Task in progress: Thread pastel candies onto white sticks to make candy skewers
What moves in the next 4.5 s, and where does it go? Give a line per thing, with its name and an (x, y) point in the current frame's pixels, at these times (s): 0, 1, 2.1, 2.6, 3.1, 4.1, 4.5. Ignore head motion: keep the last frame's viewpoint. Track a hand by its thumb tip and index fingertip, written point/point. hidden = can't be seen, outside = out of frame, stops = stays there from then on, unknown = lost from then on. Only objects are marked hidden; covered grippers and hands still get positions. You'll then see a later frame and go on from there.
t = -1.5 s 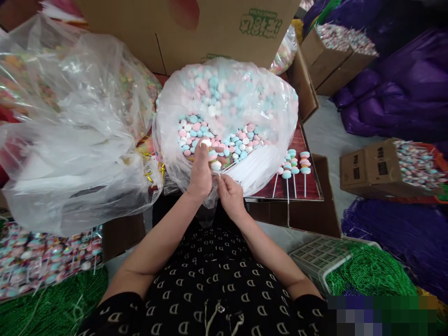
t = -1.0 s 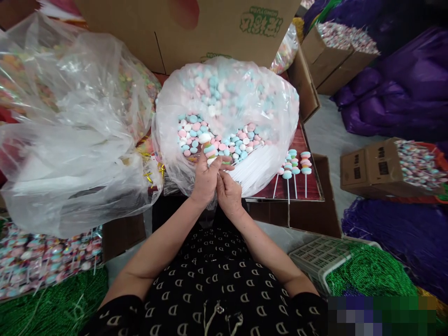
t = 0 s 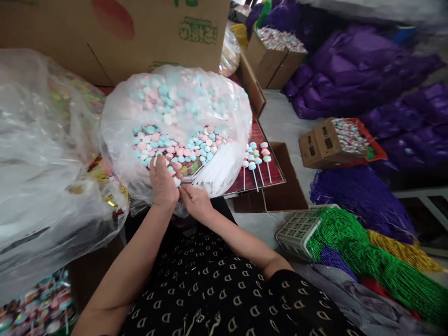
pastel candy skewer: (171, 172) (265, 155) stops
white stick: hidden hidden hidden (183, 161) (186, 160) (185, 177) (187, 178)
blue and white candy: hidden hidden hidden (170, 161) (174, 162) (174, 165) (178, 168)
left hand: (160, 149)/(168, 159) (163, 166)/(165, 161) (176, 168)/(180, 166) (170, 164)/(169, 161) (172, 162)/(174, 156) (174, 162)/(174, 160) (180, 168)/(177, 163)
right hand: (177, 190)/(175, 192) (268, 167)/(268, 159) (200, 155)/(197, 155) (181, 161)/(183, 160) (170, 166)/(177, 165) (183, 182)/(177, 184) (183, 181)/(180, 187)

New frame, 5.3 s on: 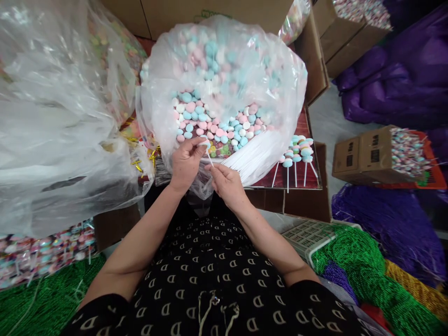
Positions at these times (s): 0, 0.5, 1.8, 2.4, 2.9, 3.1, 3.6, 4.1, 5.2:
white stick: (211, 162) (215, 156) (229, 160) (218, 166) (218, 162) (217, 162) (216, 162) (216, 160) (235, 159)
blue and white candy: (205, 144) (214, 149) (228, 153) (217, 162) (217, 159) (216, 158) (214, 158) (215, 155) (235, 153)
left hand: (205, 145)/(204, 140) (213, 149)/(211, 140) (211, 156)/(213, 152) (206, 141)/(203, 141) (208, 137)/(201, 138) (208, 139)/(202, 139) (207, 139)/(203, 139) (207, 140)/(204, 140) (209, 146)/(207, 146)
right hand: (207, 165)/(201, 170) (210, 154)/(206, 164) (228, 162)/(221, 167) (219, 168)/(212, 176) (220, 168)/(209, 170) (219, 168)/(209, 171) (217, 168)/(208, 171) (215, 167)/(208, 171) (234, 164)/(225, 166)

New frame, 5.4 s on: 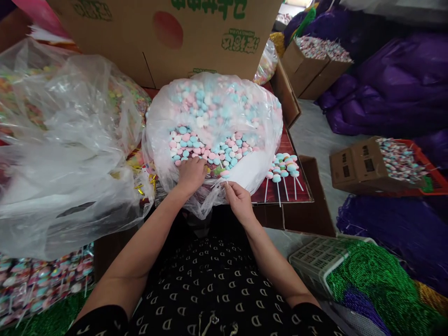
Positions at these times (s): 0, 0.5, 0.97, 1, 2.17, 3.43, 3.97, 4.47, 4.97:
white stick: (225, 179) (220, 183) (215, 184) (215, 184) hidden (214, 158) (209, 168) (212, 168) (216, 168)
blue and white candy: (225, 175) (218, 178) (213, 179) (213, 179) hidden (210, 149) (207, 162) (210, 162) (213, 161)
yellow-green jelly candy: hidden (203, 163) (201, 162) (200, 162) hidden (206, 143) (203, 155) (206, 155) (209, 155)
left hand: (205, 168)/(205, 166) (199, 163)/(203, 162) (201, 161)/(201, 160) (201, 161)/(201, 160) (196, 161)/(201, 153) (195, 161)/(192, 159) (197, 162)/(199, 163) (203, 168)/(201, 163) (202, 164)/(202, 164)
right hand: (224, 184)/(218, 186) (219, 188)/(213, 188) (214, 189)/(208, 192) (214, 189)/(208, 192) unknown

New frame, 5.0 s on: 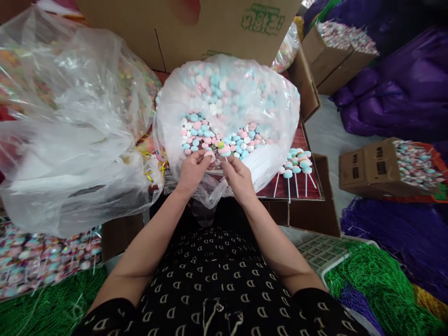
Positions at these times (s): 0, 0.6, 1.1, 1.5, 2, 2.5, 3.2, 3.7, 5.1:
white stick: (227, 159) (226, 181) (226, 182) (224, 180) (225, 172) (222, 177) (221, 176) (246, 166) (233, 176)
blue and white candy: (225, 151) (223, 175) (223, 176) (221, 175) (223, 168) (219, 171) (218, 171) (245, 160) (231, 171)
yellow-green jelly candy: (221, 145) (219, 169) (218, 170) (217, 169) (221, 163) hidden hidden (244, 154) (228, 167)
pink and white candy: (209, 156) (210, 154) (211, 157) (210, 157) (218, 158) (214, 164) (212, 162) (243, 149) (225, 163)
left hand: (213, 153)/(211, 154) (210, 153)/(210, 150) (209, 159)/(210, 154) (207, 161)/(210, 154) (215, 163)/(217, 152) (213, 148)/(217, 159) (218, 159)/(216, 160) (214, 158)/(217, 159) (221, 151)/(216, 152)
right hand: (221, 161)/(218, 162) (224, 183)/(217, 186) (223, 183)/(215, 188) (220, 180)/(213, 184) (219, 173)/(213, 179) (222, 179)/(217, 181) (219, 178)/(216, 184) (248, 167)/(242, 171) (236, 179)/(229, 183)

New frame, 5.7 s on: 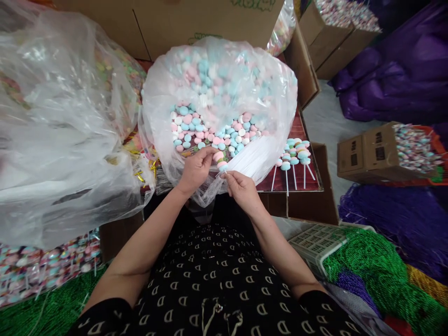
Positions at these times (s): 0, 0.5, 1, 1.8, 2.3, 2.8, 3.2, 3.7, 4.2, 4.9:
white stick: (225, 173) (227, 171) (225, 172) (217, 176) (213, 176) (220, 171) (225, 169) (226, 170) (226, 170) (221, 159)
blue and white candy: (223, 167) (224, 164) (222, 166) (213, 171) (210, 171) (218, 165) (223, 163) (223, 163) (223, 163) (218, 150)
yellow-green jelly candy: (221, 162) (221, 159) (220, 161) (211, 165) (207, 166) (216, 159) (221, 158) (222, 158) (222, 158) (216, 145)
pink and white candy: (218, 157) (219, 153) (217, 156) (208, 160) (204, 160) (214, 154) (220, 153) (221, 153) (221, 153) (214, 139)
yellow jelly candy: (214, 151) (216, 147) (213, 149) (205, 153) (207, 150) (210, 147) (218, 144) (218, 145) (218, 146) (211, 130)
left hand: (213, 154)/(218, 151) (189, 160)/(192, 159) (190, 160)/(194, 161) (208, 152)/(202, 154) (199, 140)/(205, 152) (197, 139)/(202, 139) (189, 147)/(191, 151) (200, 144)/(203, 148) (204, 155)/(207, 149) (209, 154)/(209, 151)
right hand: (224, 173)/(219, 179) (227, 171)/(221, 176) (224, 173)/(219, 178) (216, 178)/(211, 183) (210, 179)/(206, 184) (216, 174)/(212, 179) (222, 173)/(217, 177) (222, 172)/(217, 177) (223, 172)/(218, 176) (209, 160)/(207, 150)

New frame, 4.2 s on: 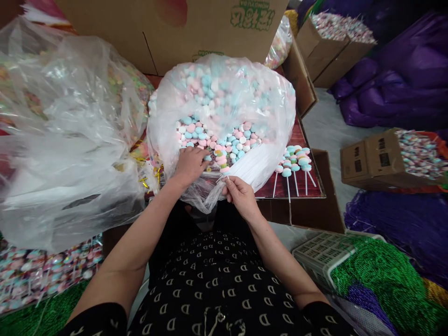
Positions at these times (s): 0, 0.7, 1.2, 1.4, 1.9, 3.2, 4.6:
white stick: (227, 176) (222, 166) (222, 166) (224, 164) (226, 172) (219, 188) (211, 189)
blue and white candy: (225, 170) (220, 157) (219, 157) (222, 155) (223, 165) (216, 181) (208, 183)
yellow-green jelly candy: (223, 165) (217, 153) (217, 152) (221, 150) (221, 160) (213, 176) hidden
pink and white candy: (222, 161) (216, 147) (216, 147) (220, 146) (219, 154) (211, 172) (205, 173)
yellow jelly candy: (219, 153) (213, 138) (213, 136) (217, 135) (217, 145) (207, 165) hidden
left hand: (206, 162)/(209, 156) (210, 162)/(211, 159) (207, 163)/(212, 161) (216, 173)/(221, 162) (208, 160)/(209, 168) (202, 167)/(206, 154) (201, 154)/(203, 157)
right hand: (224, 179)/(220, 183) (211, 167)/(209, 158) (209, 168)/(211, 165) (212, 165)/(217, 167) (221, 174)/(216, 175) (216, 189)/(210, 193) (207, 190)/(202, 196)

